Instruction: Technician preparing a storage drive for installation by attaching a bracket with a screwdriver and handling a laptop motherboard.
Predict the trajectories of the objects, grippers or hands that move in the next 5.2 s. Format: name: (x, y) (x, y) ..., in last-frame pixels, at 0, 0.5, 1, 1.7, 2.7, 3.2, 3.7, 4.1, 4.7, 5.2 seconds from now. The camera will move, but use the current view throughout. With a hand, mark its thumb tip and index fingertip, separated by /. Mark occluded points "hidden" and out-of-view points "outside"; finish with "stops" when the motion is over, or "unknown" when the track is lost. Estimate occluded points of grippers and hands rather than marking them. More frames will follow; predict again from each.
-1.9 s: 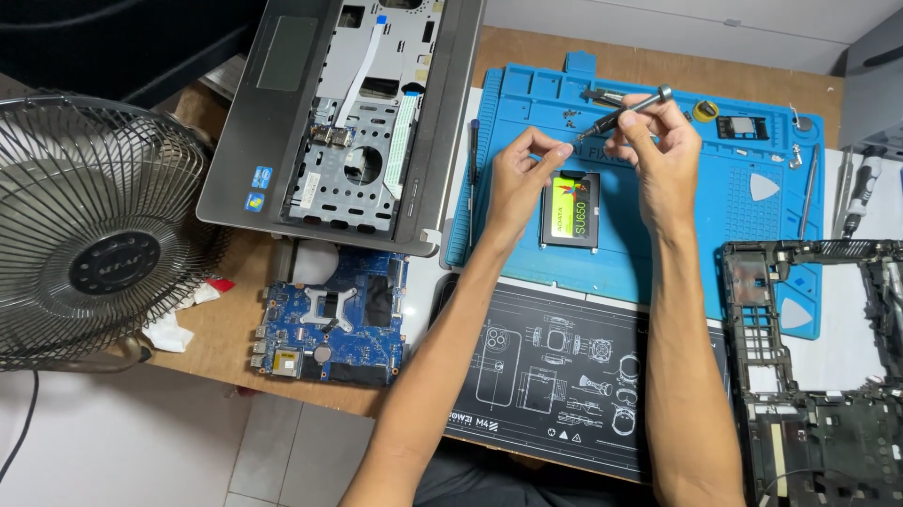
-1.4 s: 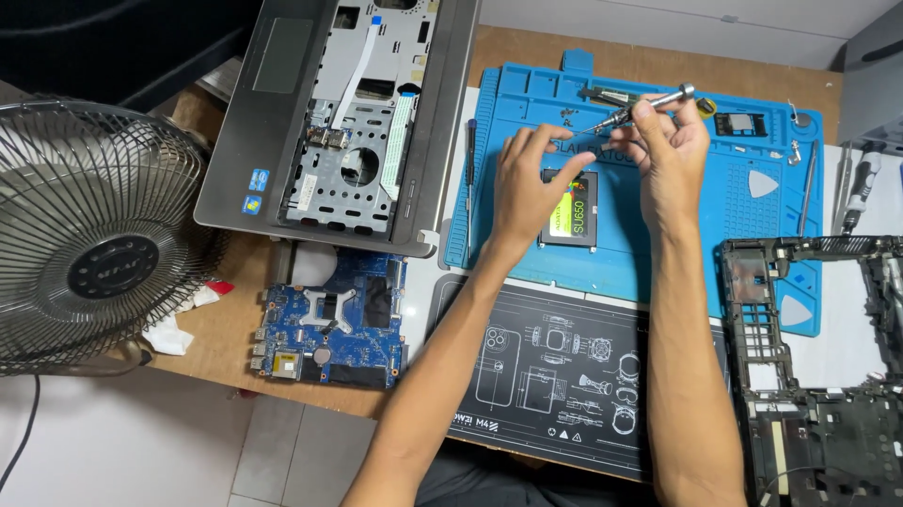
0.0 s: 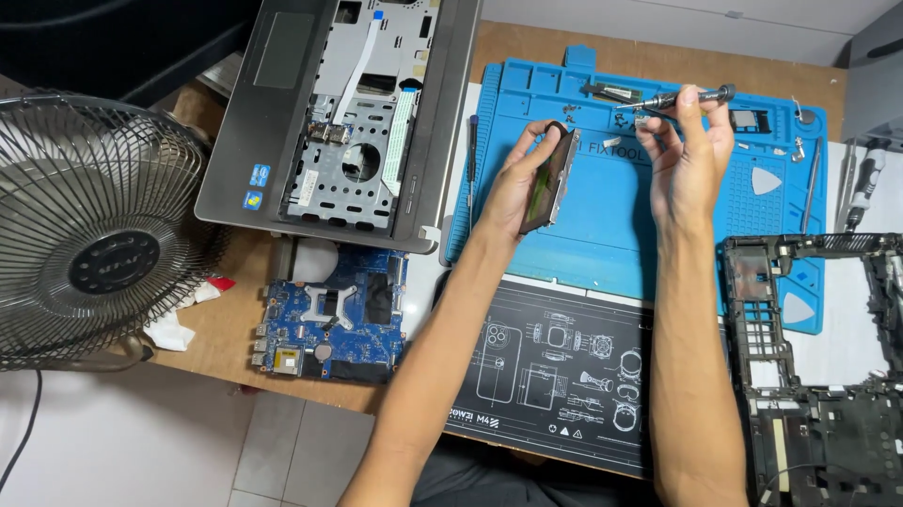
black SSD with green label and bracket: (547, 180) (547, 175) (548, 173) (548, 175) (553, 178) (553, 178) (550, 175) (551, 176) (539, 168) (507, 138)
silver and black precision screwdriver: (674, 100) (671, 101) (661, 90) (633, 87) (649, 97) (645, 100) (637, 86) (641, 96) (628, 94) (582, 123)
left hand: (556, 133)/(555, 131) (549, 138)/(546, 118) (552, 137)/(551, 127) (553, 139)/(549, 132) (558, 142)/(552, 135) (558, 141)/(552, 134) (555, 140)/(547, 134) (555, 138)/(548, 133) (528, 147)/(527, 124) (496, 123)/(486, 98)
right hand: (688, 91)/(691, 104) (681, 91)/(686, 92) (652, 95)/(681, 63) (627, 93)/(685, 61) (643, 86)/(708, 74) (639, 85)/(704, 74) (646, 87)/(698, 52) (639, 85)/(704, 67) (627, 93)/(638, 73) (566, 130)/(578, 113)

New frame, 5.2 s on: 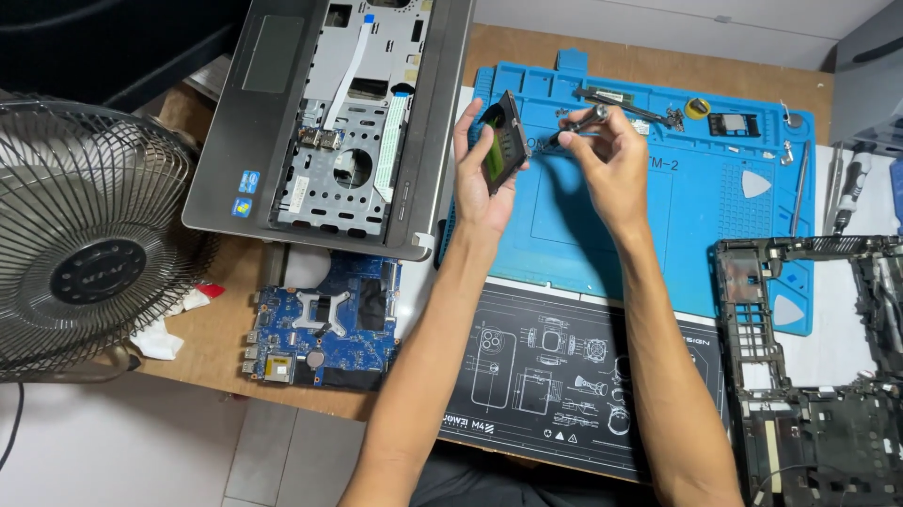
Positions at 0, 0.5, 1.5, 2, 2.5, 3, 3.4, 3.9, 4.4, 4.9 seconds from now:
black SSD with green label and bracket: (501, 142) (513, 144) (536, 156) (539, 156) (540, 158) (543, 153) (578, 171) (544, 177) (533, 178) (534, 178)
silver and black precision screwdriver: (576, 127) (616, 111) (617, 112) (618, 113) (617, 115) (642, 107) (657, 105) (646, 103) (639, 89) (623, 93)
left hand: (490, 127)/(479, 102) (497, 133)/(517, 116) (550, 138)/(550, 138) (551, 140)/(554, 135) (552, 141)/(554, 138) (561, 176)/(528, 114) (571, 166)/(552, 145) (546, 141)/(551, 144) (536, 135)/(555, 131) (538, 135)/(557, 132)
right hand: (560, 134)/(572, 117) (611, 107)/(626, 94) (612, 108)/(622, 95) (612, 108)/(622, 93) (610, 111)/(622, 98) (653, 99)/(656, 92) (676, 96)/(674, 94) (659, 100)/(667, 86) (638, 93)/(662, 65) (614, 96)/(677, 69)

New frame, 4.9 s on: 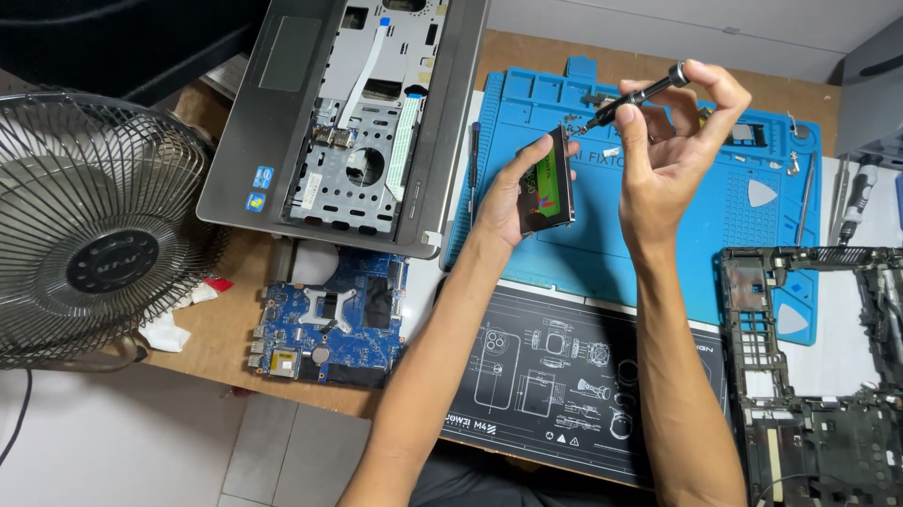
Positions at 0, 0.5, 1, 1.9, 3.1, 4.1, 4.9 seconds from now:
right hand: (626, 102)/(689, 77) (630, 102)/(695, 85) (643, 105)/(694, 70) (643, 104)/(696, 65) (635, 99)/(701, 85) (640, 102)/(699, 67) (645, 104)/(699, 81)

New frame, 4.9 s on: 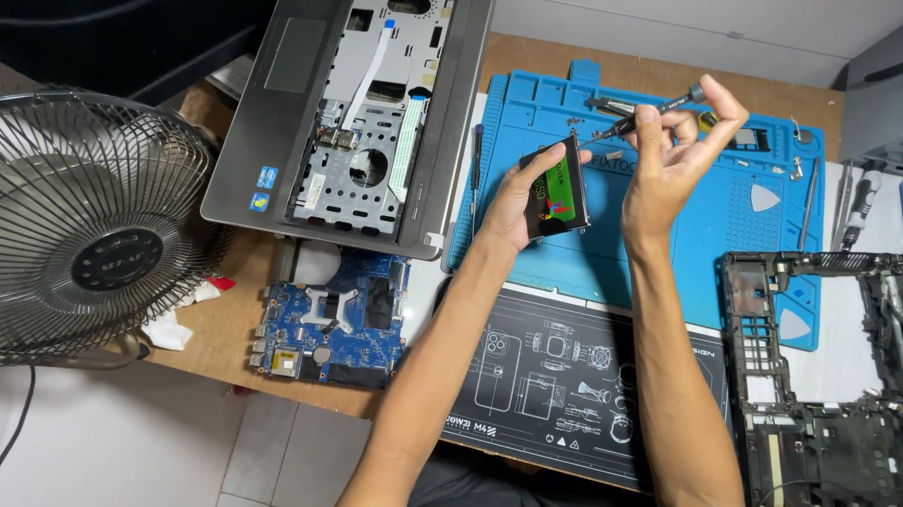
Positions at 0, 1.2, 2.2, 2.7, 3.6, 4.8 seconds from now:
black SSD with green label and bracket: (553, 189) (514, 169) (541, 172) (545, 170) (544, 170) (557, 180)
silver and black precision screwdriver: (645, 115) (600, 132) (607, 129) (598, 138) (602, 138) (622, 131)
left hand: (562, 149)/(581, 148) (502, 152)/(487, 136) (536, 138)/(540, 135) (555, 143)/(552, 141) (542, 141)/(544, 140) (567, 149)/(570, 151)
right hand: (649, 107)/(704, 84) (597, 129)/(599, 122) (634, 127)/(619, 122) (628, 127)/(611, 130) (633, 125)/(617, 130) (631, 123)/(627, 114)

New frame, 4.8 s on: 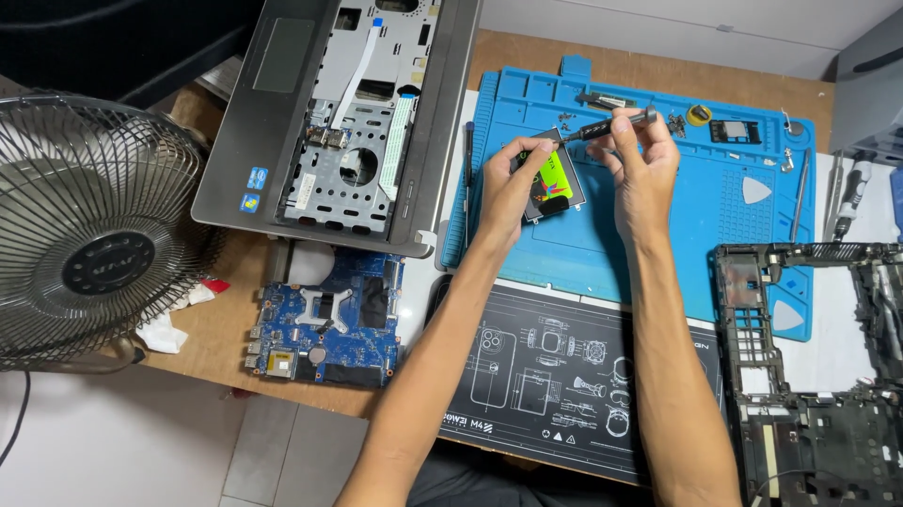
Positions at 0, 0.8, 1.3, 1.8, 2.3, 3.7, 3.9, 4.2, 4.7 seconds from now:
black SSD with green label and bracket: (546, 176) (537, 166) (533, 161) (527, 145) (522, 135) stops
silver and black precision screwdriver: (610, 125) (634, 118) (635, 119) (634, 114) (641, 106) (615, 110) stops
left hand: (556, 145)/(559, 146) (539, 143)/(505, 108) (530, 145)/(525, 113) (526, 137)/(540, 129) (534, 140)/(537, 119) stops
right hand: (618, 117)/(615, 109) (633, 120)/(635, 91) (640, 119)/(643, 90) (636, 115)/(664, 83) (636, 104)/(702, 80) (613, 116)/(666, 75) (616, 116)/(669, 82) (617, 116)/(666, 78) (613, 113)/(671, 89)

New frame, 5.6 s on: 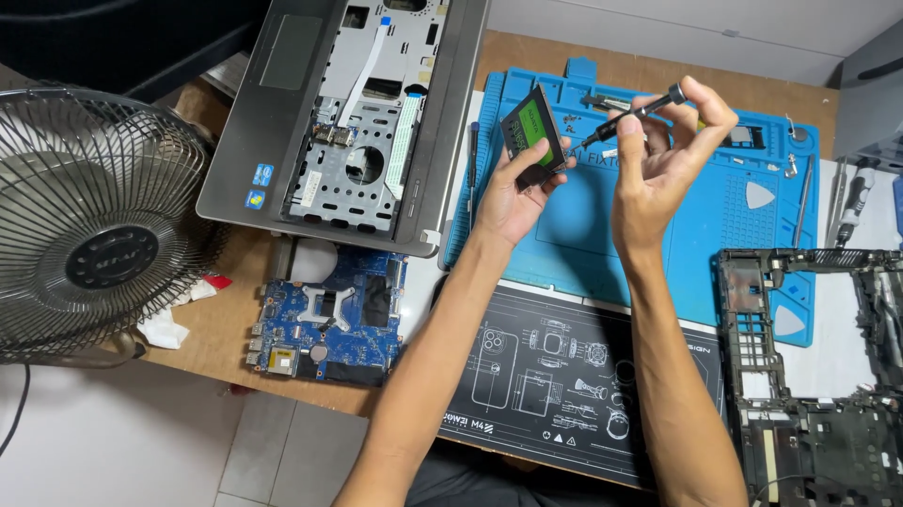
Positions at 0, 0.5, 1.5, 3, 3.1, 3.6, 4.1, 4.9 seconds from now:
black SSD with green label and bracket: (532, 137) (531, 136) (532, 138) (525, 145) (528, 146) (570, 166) (584, 175) (580, 185)
silver and black precision screwdriver: (631, 117) (629, 115) (628, 120) (642, 128) (648, 128) (629, 125) (621, 125) (593, 134)
left hand: (545, 145)/(547, 123) (543, 144)/(546, 122) (546, 145)/(548, 123) (540, 145)/(524, 133) (542, 147)/(528, 133) (576, 179)/(570, 152) (578, 179)/(578, 152) (566, 172)/(576, 154)
right hand: (633, 117)/(682, 90) (625, 117)/(682, 83) (621, 117)/(681, 93) (664, 120)/(648, 112) (670, 119)/(655, 114) (650, 118)/(645, 118) (637, 118)/(645, 117) (605, 127)/(616, 127)

